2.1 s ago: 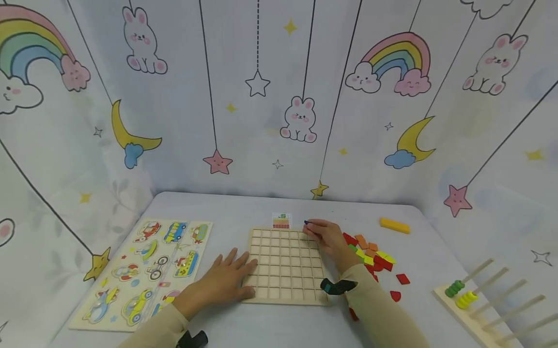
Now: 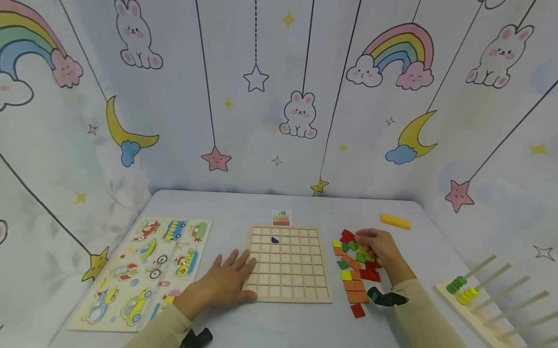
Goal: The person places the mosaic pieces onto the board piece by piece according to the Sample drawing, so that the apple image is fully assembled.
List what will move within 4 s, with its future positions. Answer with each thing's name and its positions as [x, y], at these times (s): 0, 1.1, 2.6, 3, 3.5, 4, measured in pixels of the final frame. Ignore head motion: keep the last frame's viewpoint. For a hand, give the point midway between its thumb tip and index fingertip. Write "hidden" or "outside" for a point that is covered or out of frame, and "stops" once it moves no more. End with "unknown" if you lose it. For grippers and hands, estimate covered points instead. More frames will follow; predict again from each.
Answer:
dark green quarter-circle piece: [352, 246] hidden [287, 227] [285, 231] stops
right hand: [359, 234] [349, 243] [291, 227] [287, 231] stops

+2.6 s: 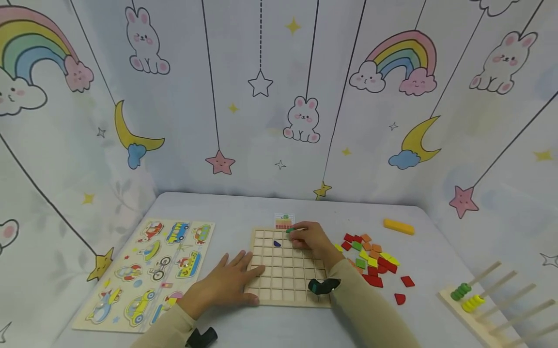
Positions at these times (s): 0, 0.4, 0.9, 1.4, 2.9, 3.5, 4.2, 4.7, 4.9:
light green square piece: [357, 246] [357, 246] [357, 246] [357, 246] [355, 247] [333, 240] [307, 231] [297, 235] [297, 235]
right hand: [294, 231] [290, 234] [290, 236] [291, 237] [359, 245] [355, 238] [310, 232] [297, 237] [297, 237]

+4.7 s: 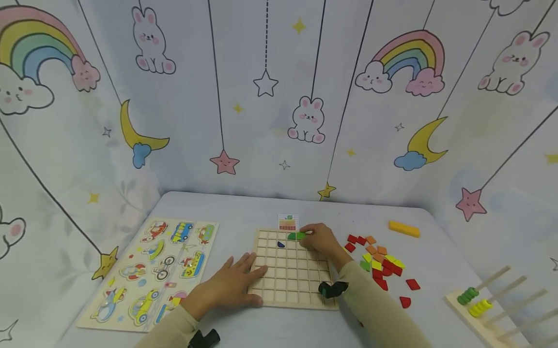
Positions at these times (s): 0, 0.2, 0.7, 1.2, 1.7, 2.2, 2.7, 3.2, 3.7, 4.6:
dark green quarter-circle piece: [350, 271] [350, 271] [350, 271] [350, 271] [350, 271] [349, 269] [340, 239] [322, 230] [301, 244] [301, 245]
right hand: [301, 238] [301, 238] [310, 233] [361, 250] [354, 263] [348, 271] [343, 238] [326, 229] [304, 242] [357, 248]

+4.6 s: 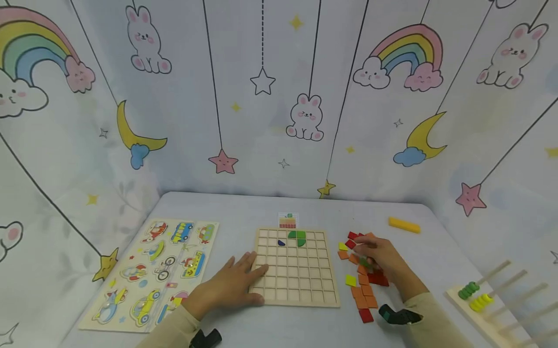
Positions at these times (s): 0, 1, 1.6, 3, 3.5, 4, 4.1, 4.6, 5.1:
light green square piece: [366, 262] [367, 258] [327, 225] [292, 242] stops
right hand: [357, 245] [365, 258] [330, 226] [298, 239] [371, 222] [391, 231] [386, 231] [343, 246] [342, 229]

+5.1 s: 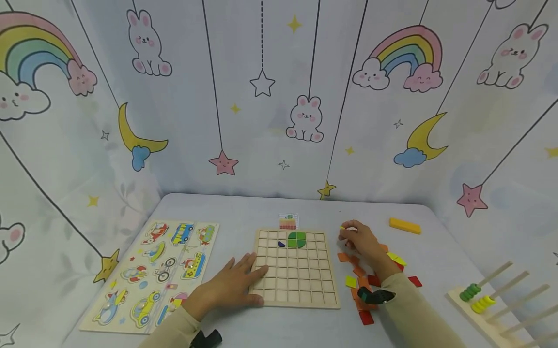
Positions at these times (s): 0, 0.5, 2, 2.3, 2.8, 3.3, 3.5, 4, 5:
yellow square piece: [343, 239] [304, 223] [262, 251] stops
yellow square piece: [379, 263] [379, 263] [379, 263] [379, 263] [379, 263] [376, 262] [373, 263] [348, 252] [297, 230]
right hand: [342, 230] [307, 223] [338, 230] [396, 242] [386, 255] [382, 261] [378, 264] [378, 256] [297, 234]

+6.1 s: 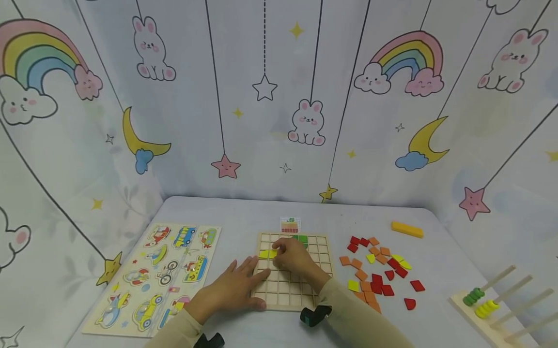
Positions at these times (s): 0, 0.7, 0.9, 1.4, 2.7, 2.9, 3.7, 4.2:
yellow square piece: [371, 258] [371, 258] [371, 258] [370, 256] [369, 261] [355, 257] [302, 240] [283, 254]
right hand: [275, 256] [359, 262] [376, 261] [371, 255] [370, 263] [367, 253] [305, 241] [285, 254]

